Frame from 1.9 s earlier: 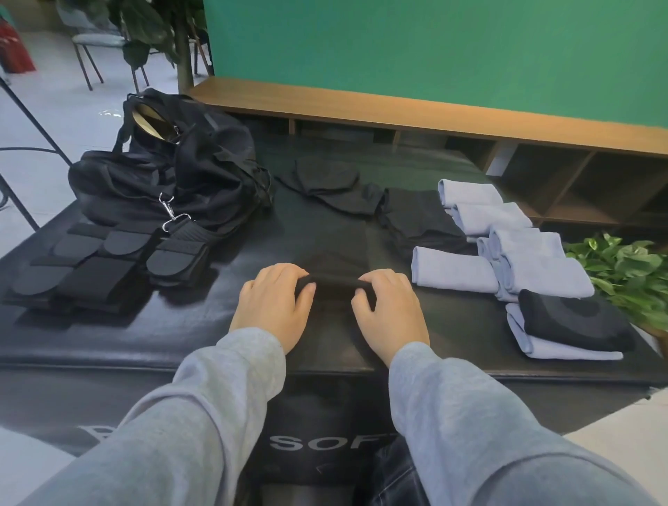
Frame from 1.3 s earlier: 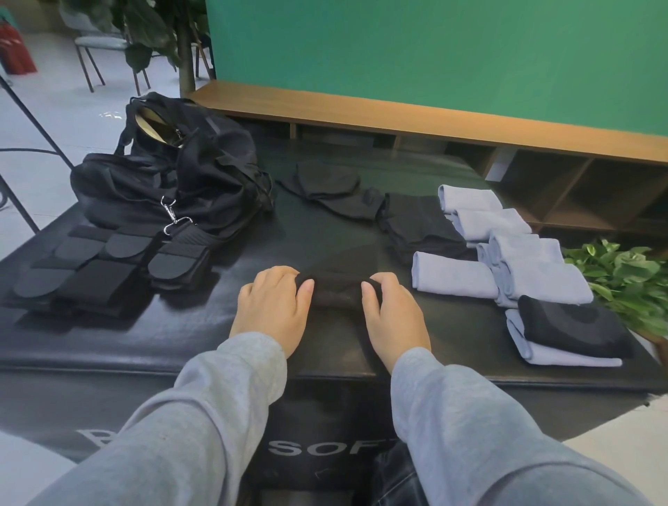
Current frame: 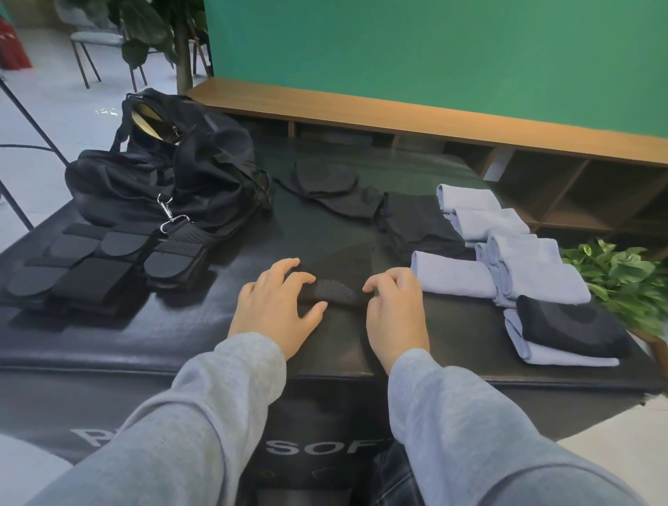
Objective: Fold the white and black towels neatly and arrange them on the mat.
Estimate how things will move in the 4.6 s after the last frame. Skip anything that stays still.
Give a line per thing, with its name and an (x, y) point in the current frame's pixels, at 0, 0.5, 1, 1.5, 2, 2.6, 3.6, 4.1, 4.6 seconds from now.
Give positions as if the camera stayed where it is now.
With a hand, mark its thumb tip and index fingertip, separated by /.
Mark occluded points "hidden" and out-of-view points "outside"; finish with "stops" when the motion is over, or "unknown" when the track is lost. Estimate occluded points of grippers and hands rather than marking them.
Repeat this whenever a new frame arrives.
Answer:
left hand: (322, 298)/(313, 273) (311, 285)/(309, 250) (315, 300)/(330, 262) (315, 287)/(320, 270) (310, 283)/(313, 260) (304, 269)/(291, 251) (312, 287)/(312, 260) (322, 282)/(322, 265) (290, 284)/(317, 255)
right hand: (384, 298)/(366, 288) (355, 297)/(349, 269) (352, 295)/(361, 298) (342, 299)/(350, 276) (358, 288)/(351, 273) (366, 281)/(371, 271) (347, 296)/(358, 276) (353, 290)/(350, 271) (356, 286)/(355, 275)

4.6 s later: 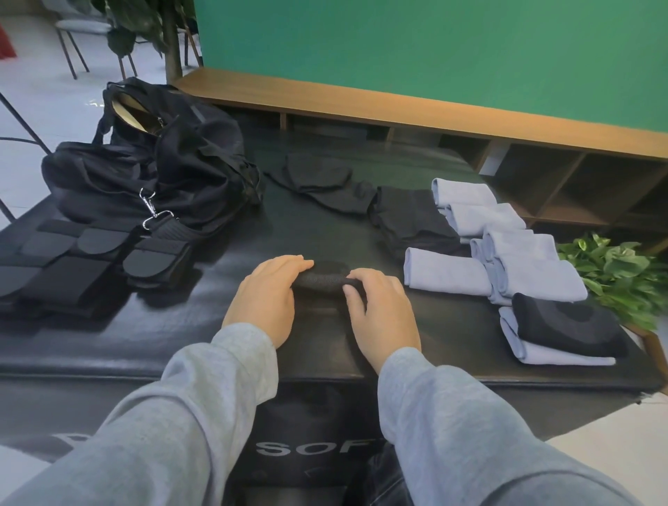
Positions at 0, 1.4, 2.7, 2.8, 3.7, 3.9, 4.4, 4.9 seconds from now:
black fabric sleeve: (326, 279) (331, 276) (342, 285) stops
folded black fabric sleeve: (569, 326) (569, 326) (559, 322) (557, 322) (557, 300) (508, 287) (435, 285) (447, 282)
folded pale gray towel: (448, 271) (448, 271) (448, 271) (448, 271) (438, 297) (424, 317) (402, 337) (412, 326)
left hand: (278, 283)/(307, 253) (344, 321)/(331, 273) (405, 346)/(418, 307) (417, 339)/(435, 303) (425, 337)/(430, 305) (408, 362)/(420, 319) (383, 384)/(399, 332) (379, 410)/(402, 351)
right hand: (347, 285)/(346, 274) (361, 310)/(358, 270) (574, 343)/(566, 299) (585, 344)/(567, 301) (581, 326)/(567, 282) (530, 311)/(517, 273) (462, 295)/(439, 265) (435, 351)/(428, 301)

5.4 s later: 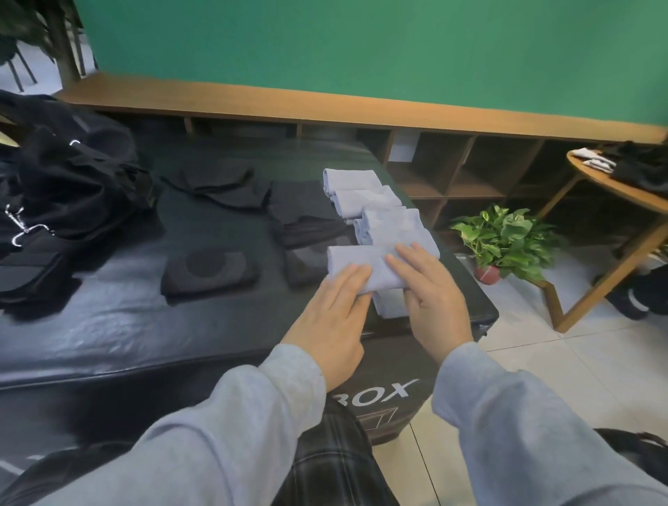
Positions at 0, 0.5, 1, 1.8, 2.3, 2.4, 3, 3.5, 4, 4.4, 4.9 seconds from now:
black fabric sleeve: (210, 271) (210, 271) (210, 271) (234, 269) (307, 237) (315, 243) hidden hidden hidden hidden (323, 249)
folded pale gray towel: (376, 266) (407, 287) (420, 288) stops
black fabric sleeve: (217, 174) (217, 174) (217, 174) (217, 174) (217, 174) (217, 174) (217, 174) (217, 174) (210, 171) (192, 186) (200, 226)
left hand: (346, 329)/(353, 295) (378, 329)/(389, 299) (232, 286)/(217, 243) (197, 277)/(224, 243) (279, 260)/(298, 225) (292, 265)/(306, 231) (194, 251)/(201, 224) (170, 244)/(168, 219) (173, 246)/(176, 225) (174, 247)/(163, 207) (181, 269)/(182, 239)
right hand: (418, 284)/(392, 254) (454, 315)/(423, 273) (316, 303)/(306, 267) (268, 280)/(245, 252) (340, 252)/(322, 225) (344, 254)/(329, 226) (293, 240)/(277, 218) (225, 205)/(222, 184) (215, 198)/(222, 185) (198, 202)/(207, 168) (198, 269)/(201, 228)

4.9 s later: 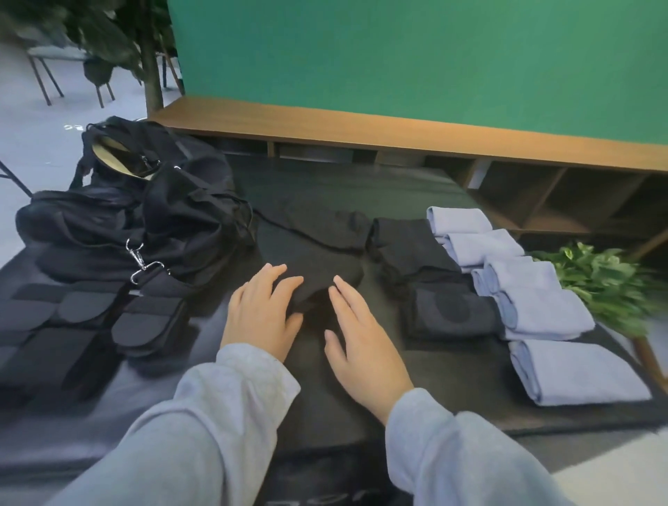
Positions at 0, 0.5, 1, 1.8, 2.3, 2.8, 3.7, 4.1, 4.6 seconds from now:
black fabric sleeve: (315, 272) (325, 278) (322, 279) (333, 293) (327, 311) (331, 321) (333, 323) (335, 320) (329, 320)
left hand: (292, 317)/(295, 285) (292, 300)/(296, 290) (304, 294)/(283, 259) (313, 304)/(292, 256) (287, 322)/(285, 296) (334, 382)/(323, 328) (315, 363)/(310, 345) (303, 326)/(293, 330) (298, 328)/(286, 318)
right hand: (324, 328)/(327, 279) (327, 315)/(336, 292) (347, 301)/(341, 291) (351, 291)/(371, 296) (348, 315)/(366, 302) (337, 373)/(336, 331) (360, 351)/(358, 355) (367, 327)/(377, 345) (365, 329)/(369, 324)

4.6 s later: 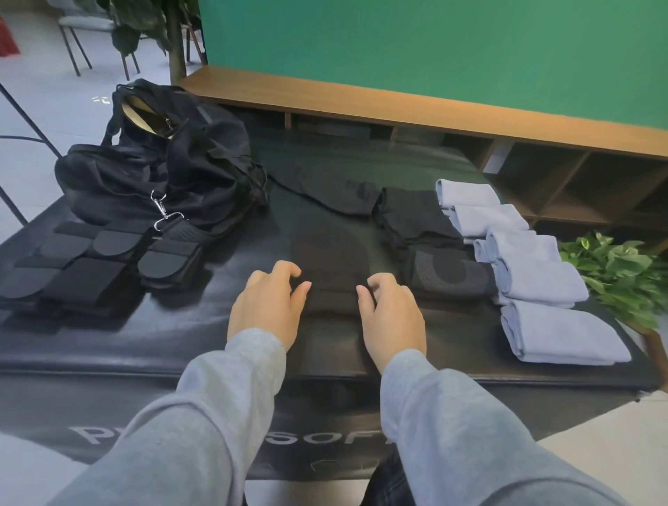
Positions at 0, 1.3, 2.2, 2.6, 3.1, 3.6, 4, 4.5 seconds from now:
left hand: (302, 277)/(292, 268) (301, 277)/(290, 255) (291, 282)/(298, 269) (329, 297)/(309, 259) (293, 286)/(297, 251) (304, 273)/(289, 259) (297, 268)/(281, 253) (302, 282)/(304, 261)
right hand: (363, 282)/(368, 280) (352, 286)/(361, 272) (349, 293)/(352, 275) (343, 302)/(348, 271) (355, 290)/(351, 267) (364, 279)/(368, 280) (353, 287)/(372, 267) (351, 287)/(371, 261)

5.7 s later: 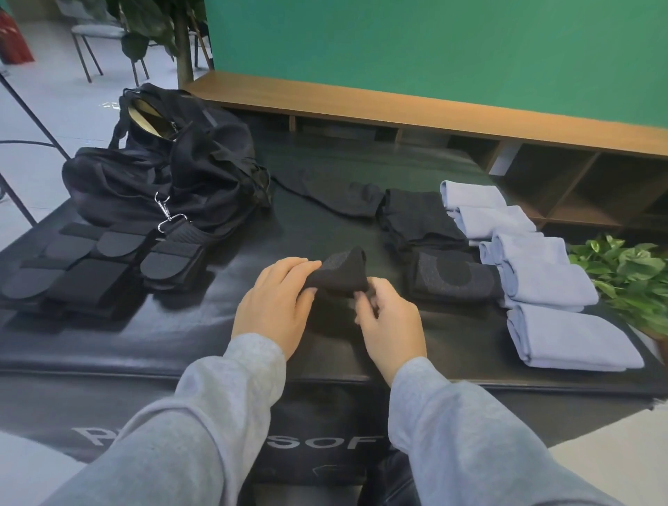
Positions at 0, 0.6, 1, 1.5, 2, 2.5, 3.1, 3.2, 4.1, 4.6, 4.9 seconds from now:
black fabric sleeve: (335, 274) (355, 291) (369, 321) (461, 327) (471, 326) (476, 313) stops
black fabric sleeve: (339, 193) (339, 193) (339, 193) (339, 193) (339, 193) (339, 193) (338, 192) (338, 192) (338, 191) (336, 198) (318, 208)
left hand: (306, 287)/(314, 259) (312, 318)/(331, 292) (339, 346)/(351, 327) (452, 369)/(453, 326) (327, 303)/(327, 261) (302, 293)/(297, 262) (291, 296)/(287, 276) (290, 296)/(289, 276) (289, 298)/(292, 280) (292, 298)/(295, 280) (291, 299)/(292, 272)
right hand: (357, 292)/(356, 292) (373, 286)/(390, 255) (398, 330)/(382, 315) (460, 367)/(458, 317) (443, 329)/(442, 286) (342, 259)/(357, 238) (330, 229)/(357, 205) (329, 231)/(349, 222) (325, 229)/(348, 225) (323, 224)/(349, 222) (313, 241)/(331, 243)

